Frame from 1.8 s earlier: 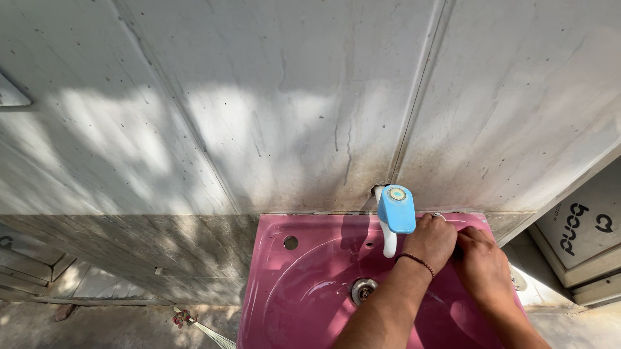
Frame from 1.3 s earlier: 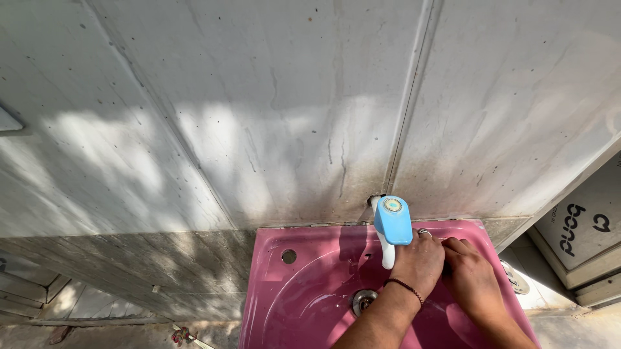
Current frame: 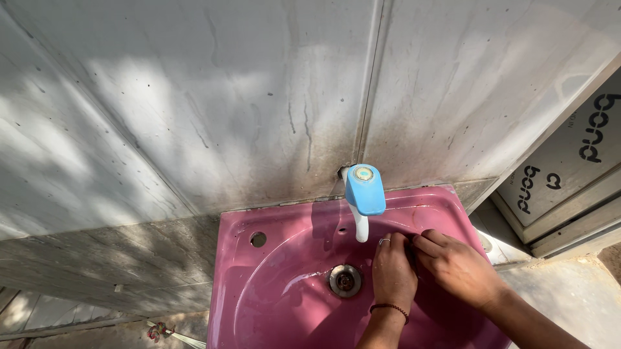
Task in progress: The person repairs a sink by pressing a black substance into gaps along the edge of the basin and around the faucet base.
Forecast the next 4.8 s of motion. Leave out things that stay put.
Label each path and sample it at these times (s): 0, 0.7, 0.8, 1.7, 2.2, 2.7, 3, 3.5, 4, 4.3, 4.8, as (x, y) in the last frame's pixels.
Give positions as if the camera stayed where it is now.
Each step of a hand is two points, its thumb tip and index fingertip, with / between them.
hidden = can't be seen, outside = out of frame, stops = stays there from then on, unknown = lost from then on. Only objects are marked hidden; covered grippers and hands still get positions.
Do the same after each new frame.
dark steel wool scrubber: (410, 252) (391, 266) (374, 262) (395, 285) (385, 316) (392, 310) (409, 318) (404, 320) outside (334, 328) (330, 287)
left hand: (404, 251)/(404, 246) (389, 278)/(382, 247) (374, 268)/(370, 248) (373, 285)/(375, 272) (367, 290)/(370, 285) (365, 303)/(369, 296) (397, 335)/(387, 321) (395, 332)/(391, 286) (344, 298)/(347, 285) (309, 275)/(310, 266) (310, 280)/(307, 267)
right hand: (431, 269)/(421, 256) (409, 273)/(408, 266) (396, 270)/(392, 261) (406, 293)/(405, 291) (398, 302)/(391, 294) (394, 302)/(394, 299) (409, 309)/(411, 304) (400, 325)/(386, 315) (355, 345)/(345, 347) (308, 317)/(306, 306) (336, 282)/(336, 281)

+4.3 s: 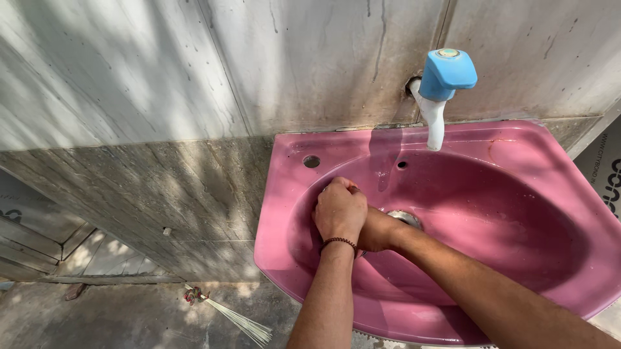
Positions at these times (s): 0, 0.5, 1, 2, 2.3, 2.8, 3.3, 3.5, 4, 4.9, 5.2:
dark steel wool scrubber: (377, 253) (377, 207) (376, 164) (343, 160) (322, 161) (308, 162) (339, 159) (347, 165) (393, 147) (387, 144) (328, 151)
left hand: (352, 193)/(354, 188) (352, 201)/(350, 191) (369, 194)/(362, 161) (311, 177)/(308, 166) (308, 176)/(298, 157) (306, 162)/(294, 151) (333, 178)/(322, 151) (342, 181)/(332, 154) (359, 192)/(357, 154) (371, 193)/(370, 145) (334, 168)/(315, 141)
right hand: (345, 246)/(343, 237) (379, 216)/(379, 217) (381, 178)/(385, 166) (343, 161)/(340, 151) (333, 164)/(328, 154) (318, 175)/(305, 158) (348, 164)/(339, 150) (355, 166)/(344, 154) (415, 183)/(395, 147) (401, 189)/(388, 143) (344, 184)/(338, 144)

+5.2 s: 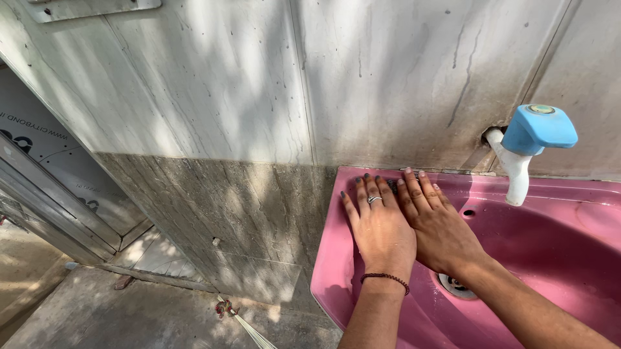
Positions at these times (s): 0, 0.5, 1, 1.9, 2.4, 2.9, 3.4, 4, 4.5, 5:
dark steel wool scrubber: (392, 185) hidden hidden (443, 188) (507, 195) (575, 203) (578, 219) (598, 217) (610, 230) (606, 220)
left hand: (397, 204)/(381, 174) (371, 195)/(353, 184) (395, 196)/(382, 184) (400, 221)/(401, 187) (423, 221)/(429, 184) (486, 237)/(493, 199) (541, 242)/(552, 211) (585, 239)/(582, 233) (580, 221)/(578, 225) (582, 222)/(578, 223)
right hand: (405, 221)/(403, 180) (371, 239)/(360, 197) (404, 229)/(398, 215) (458, 201)/(456, 190) (444, 205)/(432, 182) (586, 205)/(582, 194) (606, 226)/(588, 204) (617, 225)/(603, 207) outside/(616, 218) (615, 219)/(604, 206)

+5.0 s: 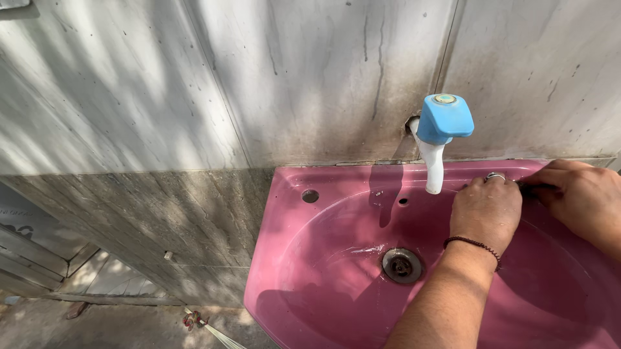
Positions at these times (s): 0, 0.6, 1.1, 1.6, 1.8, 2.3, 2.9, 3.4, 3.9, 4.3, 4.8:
dark steel wool scrubber: (528, 190) (531, 201) (539, 188) (556, 216) (562, 212) (589, 232) (598, 239) (580, 218) (578, 232) (571, 215) (569, 225)
left hand: (505, 196)/(502, 196) (503, 195)/(503, 195) (511, 197)/(509, 194) (529, 212)/(526, 223) (538, 211)/(536, 219) (556, 228)/(549, 238) (561, 228)/(552, 235) (551, 214)/(546, 228) (540, 228)/(536, 235) (548, 221)/(545, 226) (535, 214)/(531, 218)
right hand: (536, 189)/(526, 178) (539, 199)/(523, 183) (534, 192)/(522, 177) (555, 216)/(543, 198) (557, 218)/(544, 199) (584, 230)/(569, 208) (600, 237)/(577, 212) (585, 221)/(565, 204) (585, 230)/(570, 210) (579, 217)/(560, 200) (578, 223)/(560, 207)

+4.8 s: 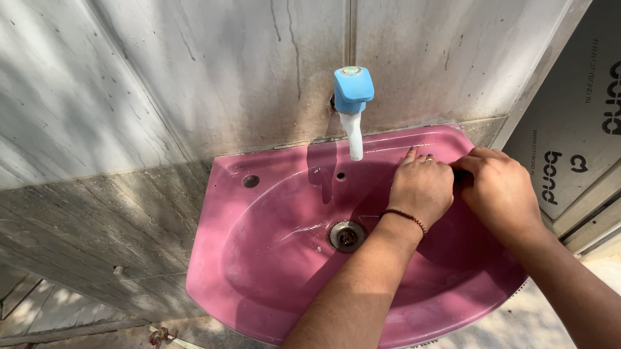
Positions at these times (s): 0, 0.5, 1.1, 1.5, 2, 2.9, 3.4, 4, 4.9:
dark steel wool scrubber: (461, 177) (454, 162) (455, 164) (450, 157) (451, 158) (449, 154) (453, 156) (449, 166) (449, 173)
left hand: (438, 174)/(438, 178) (437, 170)/(437, 175) (436, 165)/(438, 167) (434, 159)/(433, 161) (434, 158)/(433, 163) (431, 157)/(434, 159) (430, 158)/(431, 159) (430, 166)/(434, 165) (430, 169)/(431, 176)
right hand: (466, 175)/(453, 164) (459, 164)/(447, 154) (457, 164)/(449, 154) (455, 155)/(446, 145) (455, 157)/(444, 145) (452, 158)/(445, 152) (453, 157)/(448, 151) (454, 169)/(444, 156) (452, 173)/(444, 162)

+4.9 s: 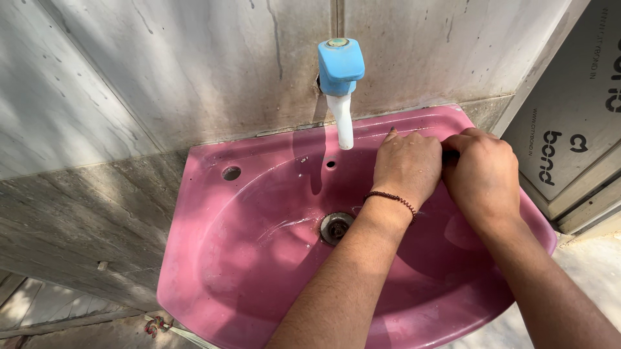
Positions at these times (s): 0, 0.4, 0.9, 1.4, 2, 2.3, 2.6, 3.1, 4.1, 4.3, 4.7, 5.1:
dark steel wool scrubber: (449, 156) (447, 144) (446, 144) (441, 132) (442, 132) (438, 135) (436, 139) (435, 137) (448, 141) (459, 158) (498, 208) (459, 246)
left hand: (427, 152)/(429, 160) (424, 141)/(427, 150) (422, 137)/(424, 145) (419, 136)/(422, 137) (422, 141)/(426, 133) (427, 137)/(435, 119) (426, 140)/(436, 125) (424, 135)/(427, 127) (424, 141)/(432, 145) (433, 149)/(439, 158) (466, 195)/(467, 206) (431, 250)/(430, 250)
right hand: (452, 156)/(444, 144) (448, 144)/(440, 134) (448, 141)/(438, 130) (450, 137)/(435, 125) (452, 136)/(437, 128) (448, 135)/(437, 123) (449, 143)/(438, 130) (449, 135)/(438, 127) (456, 145)/(443, 136) (465, 156)/(456, 144) (498, 216)/(487, 196) (464, 253)/(447, 238)

